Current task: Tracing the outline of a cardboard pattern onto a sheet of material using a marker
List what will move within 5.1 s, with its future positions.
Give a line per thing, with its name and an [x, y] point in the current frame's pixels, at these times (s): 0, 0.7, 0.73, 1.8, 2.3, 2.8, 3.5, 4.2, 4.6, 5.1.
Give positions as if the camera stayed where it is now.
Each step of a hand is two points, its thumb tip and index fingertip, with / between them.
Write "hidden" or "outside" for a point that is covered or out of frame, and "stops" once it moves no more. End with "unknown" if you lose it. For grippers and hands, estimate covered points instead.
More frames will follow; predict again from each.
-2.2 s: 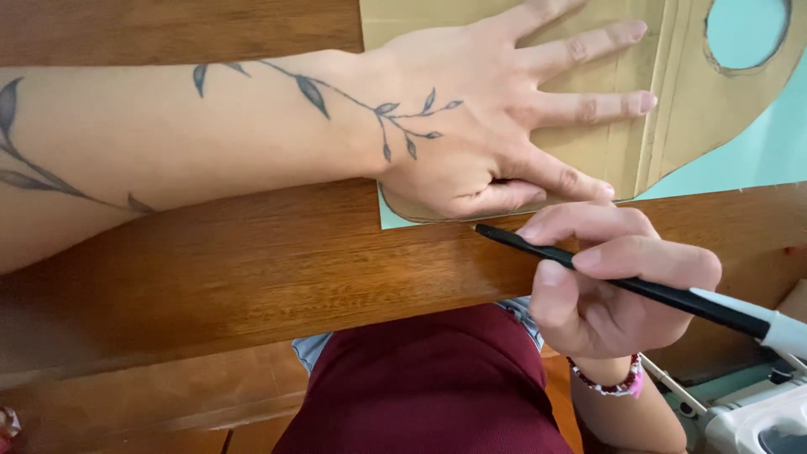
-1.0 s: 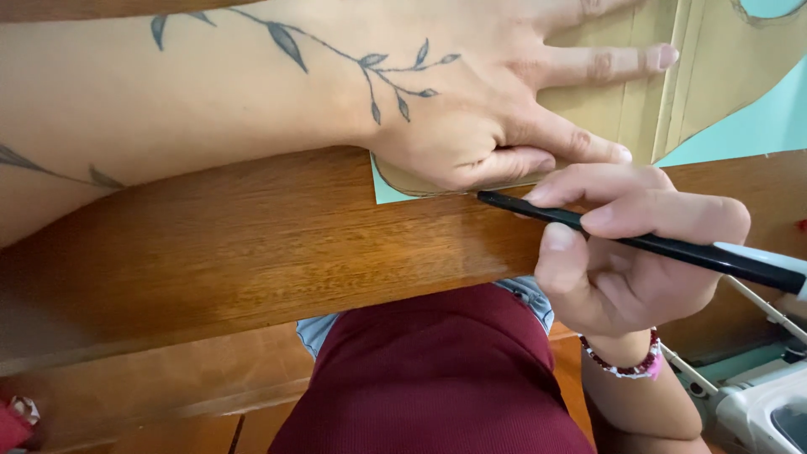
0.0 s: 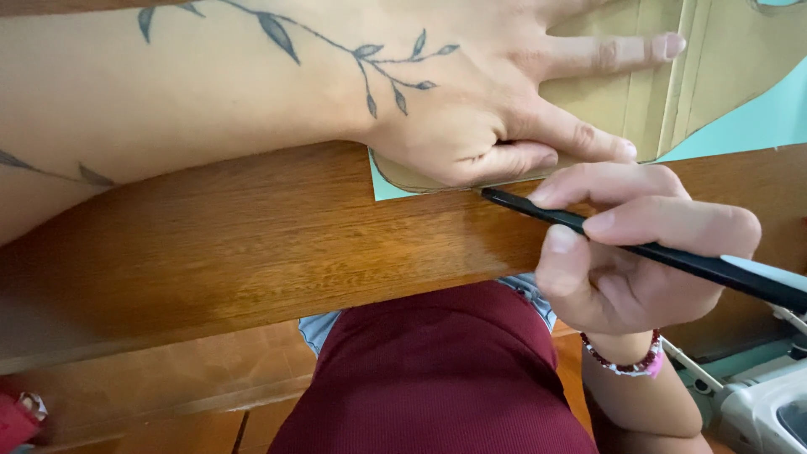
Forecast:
black pen with white cap: [656, 252] [654, 254] [658, 254] [653, 263] [692, 249] [722, 236] [752, 244] [770, 250] [775, 250] [788, 247]
left hand: [551, 152]/[626, 159] [552, 152]/[623, 161] [553, 152]/[623, 162] [556, 156]/[623, 157] [560, 149]/[629, 162] [563, 151]/[631, 159] [557, 160]/[636, 160] [561, 170]/[646, 150] [560, 172]/[650, 148] [554, 172]/[649, 151]
right hand: [563, 224]/[618, 219] [570, 226]/[632, 225] [574, 225]/[636, 224] [563, 230]/[628, 233] [617, 211]/[674, 224] [658, 206]/[706, 226] [686, 211]/[726, 247] [687, 221]/[755, 232] [698, 225]/[764, 231] [709, 220]/[775, 230]

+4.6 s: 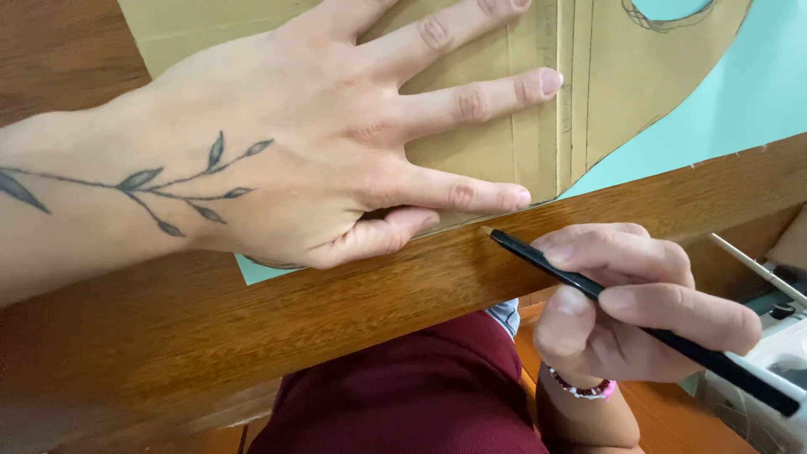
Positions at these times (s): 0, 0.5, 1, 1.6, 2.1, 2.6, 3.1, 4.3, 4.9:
black pen with white cap: [646, 323] [663, 314] [743, 260] [753, 254] [718, 260] [699, 262] [672, 272] [669, 286] [663, 298]
left hand: [432, 238]/[527, 202] [429, 235]/[528, 203] [438, 242]/[540, 197] [408, 200]/[557, 168] [461, 198]/[531, 186] [433, 209]/[527, 195] [406, 257]/[480, 190] [393, 95]/[421, 58] [414, 101]/[431, 61]
right hand: [573, 292]/[638, 298] [589, 282]/[655, 291] [729, 242]/[725, 243] [647, 199]/[694, 211] [607, 209]/[667, 220] [590, 208]/[648, 224] [562, 210]/[612, 226] [557, 217]/[612, 245] [535, 222]/[584, 245]

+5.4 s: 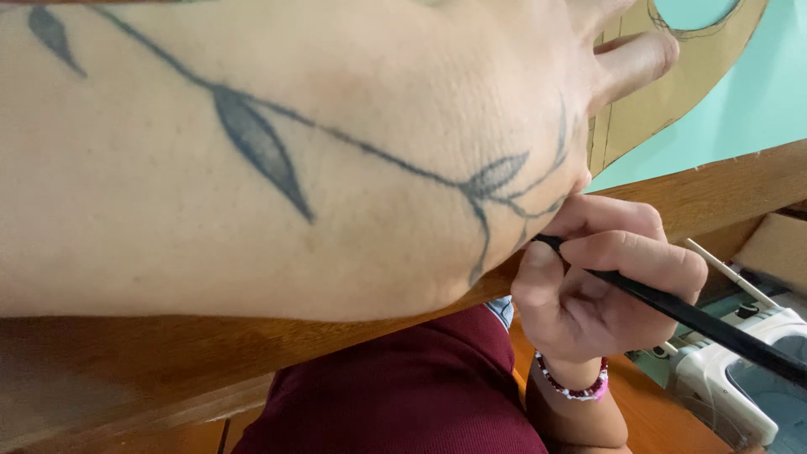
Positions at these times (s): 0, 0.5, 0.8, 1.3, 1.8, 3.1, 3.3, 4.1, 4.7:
black pen with white cap: [671, 306] [724, 296] outside [709, 223] [775, 181] [737, 194] [728, 197] outside hidden
left hand: [540, 177]/[554, 107] [576, 182]/[575, 102] [460, 219]/[585, 197] [439, 223]/[613, 181] [505, 214]/[573, 189] [611, 54]/outside [557, 87]/outside [513, 92]/outside [473, 120]/outside
right hand: [548, 230]/[600, 262] [709, 297]/[703, 288] [797, 238]/[789, 236] [653, 183]/[645, 143] [687, 155]/[707, 89] [662, 157]/[679, 100] [656, 148]/[671, 99] [553, 107]/outside unknown

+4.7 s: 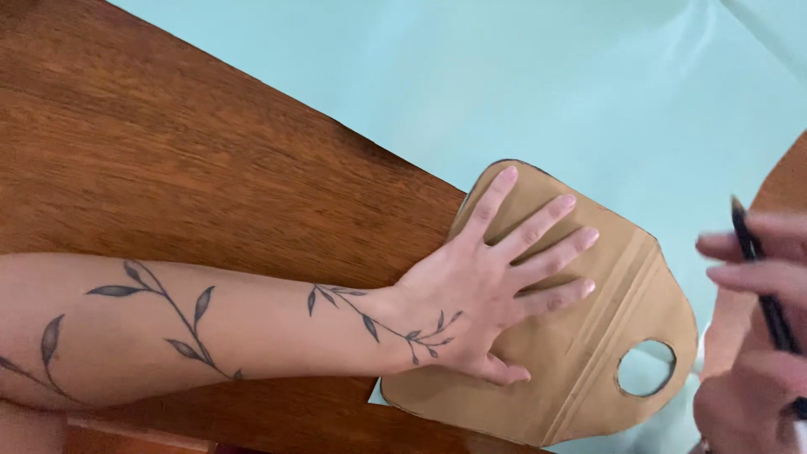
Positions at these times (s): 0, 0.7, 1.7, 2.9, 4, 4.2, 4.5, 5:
black pen with white cap: [772, 309] [676, 178] [667, 185] [645, 189] [615, 189] [609, 191] [603, 201] [594, 218]
left hand: [527, 386]/[594, 285] [530, 373]/[592, 277] [526, 373]/[587, 277] [529, 374]/[592, 277] [529, 374]/[586, 278] [529, 375]/[584, 280] [529, 374]/[579, 280] [530, 371]/[585, 265]
right hand: [764, 323]/[707, 276] [596, 165]/[625, 158] [600, 172]/[617, 172] [572, 167]/[591, 166] [544, 168]/[563, 167] [539, 172]/[558, 171] [529, 183]/[547, 182] [518, 200]/[529, 201]

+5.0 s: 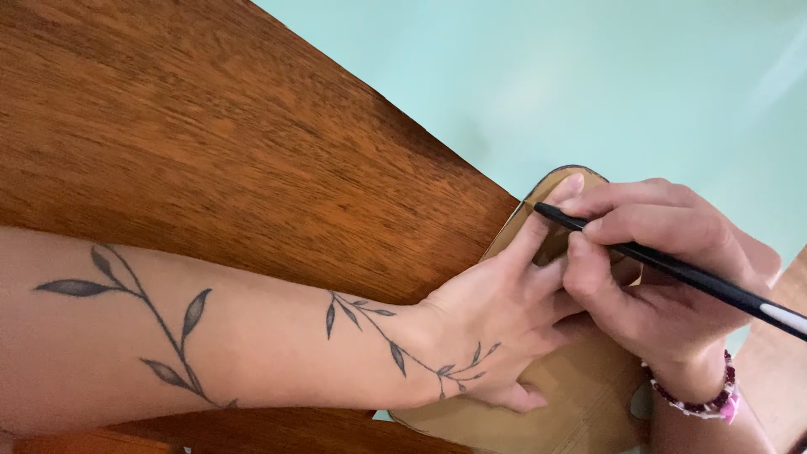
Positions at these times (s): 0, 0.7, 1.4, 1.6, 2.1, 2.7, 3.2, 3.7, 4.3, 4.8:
black pen with white cap: [675, 269] [682, 280] [752, 193] [775, 200] [786, 250] [780, 268] [786, 292] [720, 383] [716, 376] [714, 370]
left hand: [547, 406]/[626, 301] [547, 408]/[591, 304] [550, 415]/[634, 311] [550, 416]/[643, 317] [551, 421]/[648, 321] [554, 420]/[651, 323] [550, 421]/[651, 321] [558, 428]/[658, 332] [621, 449]/[639, 326] [651, 452]/[704, 344]
right hand: [576, 228]/[592, 233] [591, 257]/[614, 248] [691, 175]/[738, 180] [726, 192]/[741, 189] [720, 230]/[768, 235] [717, 247]/[755, 254] [742, 278]/[777, 281] [603, 413]/[713, 313] outside/[745, 342] outside/[746, 341]

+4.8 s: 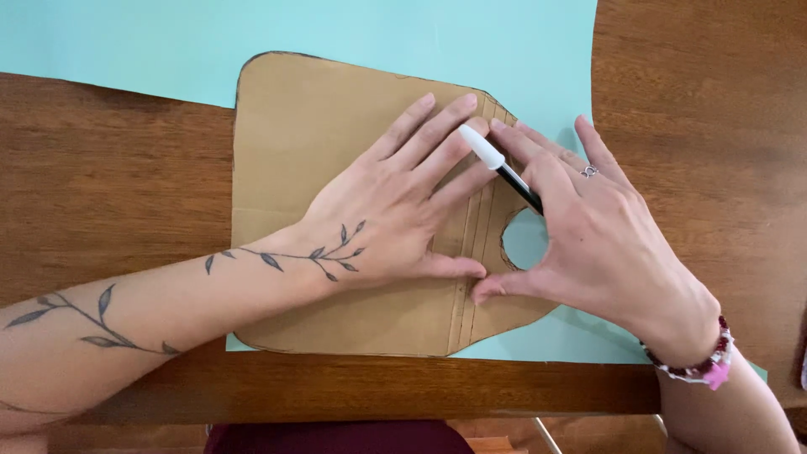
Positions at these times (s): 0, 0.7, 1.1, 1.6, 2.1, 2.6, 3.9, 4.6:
black pen with white cap: [504, 170] [559, 25] [543, 33] [540, 39] [585, 52] [617, 79] [676, 148] [534, 19]
left hand: [493, 281]/[495, 151] [486, 262]/[506, 143] [483, 265]/[503, 145] [484, 266]/[501, 146] [488, 266]/[507, 140] [492, 265]/[508, 133] [489, 267]/[523, 150] [481, 257]/[533, 212]
right hand: [473, 310]/[499, 123] [485, 42]/[504, 18] [470, 53]/[481, 41] [477, 55]/[483, 52] [531, 69]/[551, 44] [568, 90]/[587, 73] [603, 142]/[637, 167] [457, 111]/[522, 90]

